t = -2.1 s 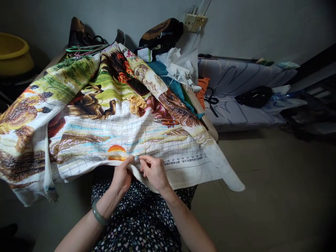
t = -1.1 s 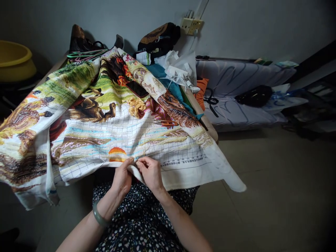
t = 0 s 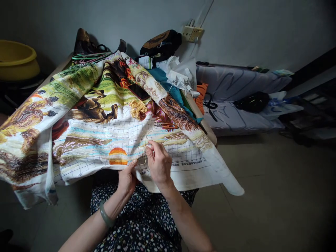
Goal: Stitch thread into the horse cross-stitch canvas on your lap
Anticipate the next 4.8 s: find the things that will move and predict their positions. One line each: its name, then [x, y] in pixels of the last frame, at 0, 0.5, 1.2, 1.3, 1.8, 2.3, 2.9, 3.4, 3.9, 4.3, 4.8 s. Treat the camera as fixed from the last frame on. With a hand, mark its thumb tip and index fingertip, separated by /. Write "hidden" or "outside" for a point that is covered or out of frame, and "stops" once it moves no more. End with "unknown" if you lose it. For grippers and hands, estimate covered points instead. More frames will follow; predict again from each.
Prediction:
needle with pale yellow thread: [145, 146] [141, 148] [137, 156] [137, 155] [240, 117] [139, 161] [138, 161] [137, 162] [137, 161] [136, 156] [137, 158]
left hand: [137, 158]/[131, 149] [137, 158]/[130, 150] [138, 159]/[132, 150] [137, 158]/[131, 151] [136, 158]/[130, 152] [137, 159]/[134, 161] [136, 159]/[133, 157] [136, 157]/[132, 158] [136, 157]/[132, 156] [137, 159]/[133, 153] [136, 157]/[128, 151]
right hand: [146, 146]/[144, 142] [142, 146]/[143, 154] [136, 156]/[136, 158] [138, 150]/[139, 155] [261, 132]/[255, 146] [142, 163]/[137, 162] [141, 162]/[136, 162] [139, 163]/[137, 166] [139, 162]/[138, 164] [138, 155]/[135, 158] unknown

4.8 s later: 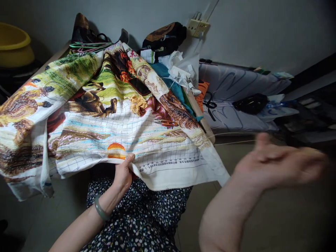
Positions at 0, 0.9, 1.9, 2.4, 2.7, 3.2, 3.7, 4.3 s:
needle with pale yellow thread: [136, 154] [139, 156] [136, 156] [163, 143] [231, 142] [139, 157] [138, 157] [136, 158]
left hand: [135, 153]/[127, 147] [135, 154]/[132, 152] [135, 154]/[132, 151] [134, 154]/[128, 146] [135, 153]/[128, 147] [134, 153]/[131, 151] [135, 154]/[131, 151] [134, 153]/[131, 154]

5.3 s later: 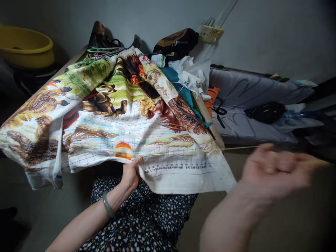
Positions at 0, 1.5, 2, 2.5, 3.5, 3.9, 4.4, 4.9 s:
needle with pale yellow thread: [247, 147] [144, 158] [144, 158] [143, 159] [142, 158] [142, 157] [143, 153] [261, 150]
left hand: [142, 156]/[135, 148] [143, 156]/[140, 156] [143, 156]/[141, 156] [143, 154]/[139, 151] [143, 153]/[140, 155] [143, 154]/[140, 155] [143, 154]/[142, 150] [142, 154]/[138, 149]
right hand: [303, 150]/[283, 166] [146, 159]/[142, 161] [146, 159]/[142, 161] [145, 160]/[143, 163] [145, 158]/[142, 160] [144, 157]/[142, 159] [146, 152]/[143, 153] outside/[322, 174]

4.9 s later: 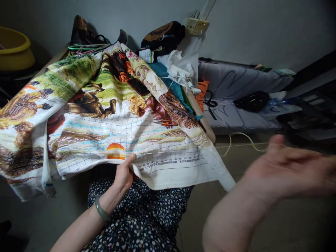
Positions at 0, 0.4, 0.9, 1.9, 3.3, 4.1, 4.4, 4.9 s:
needle with pale yellow thread: [247, 139] [139, 156] [139, 156] [138, 154] [140, 155] [137, 157] [138, 156] [146, 146]
right hand: [312, 145]/[299, 156] [141, 159]/[137, 159] [141, 158]/[136, 157] [139, 153]/[140, 152] [143, 158]/[138, 157] [140, 158]/[138, 160] [139, 155]/[139, 157] [150, 144]/[147, 146]

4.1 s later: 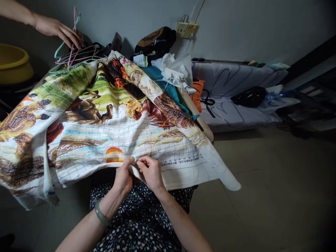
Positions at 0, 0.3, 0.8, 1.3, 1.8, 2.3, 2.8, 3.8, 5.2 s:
needle with pale yellow thread: [136, 161] [136, 160] [143, 149] [150, 146] [167, 150] [138, 158] [138, 159] [137, 156] [140, 159]
right hand: [139, 161]/[136, 163] [138, 159]/[137, 161] [147, 147]/[144, 149] [161, 140]/[158, 144] [171, 148]/[171, 149] [143, 159]/[136, 160] [140, 161]/[137, 162] [136, 155]/[135, 158] [143, 160]/[137, 163]

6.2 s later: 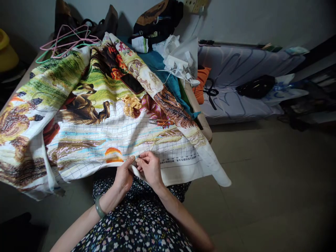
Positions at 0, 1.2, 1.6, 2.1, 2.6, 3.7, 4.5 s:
right hand: [137, 158]/[139, 158] [140, 160]/[136, 160] [141, 160]/[136, 162] [139, 161]/[137, 164] [136, 154]/[137, 149] [142, 160]/[138, 160] [140, 160]/[138, 162]

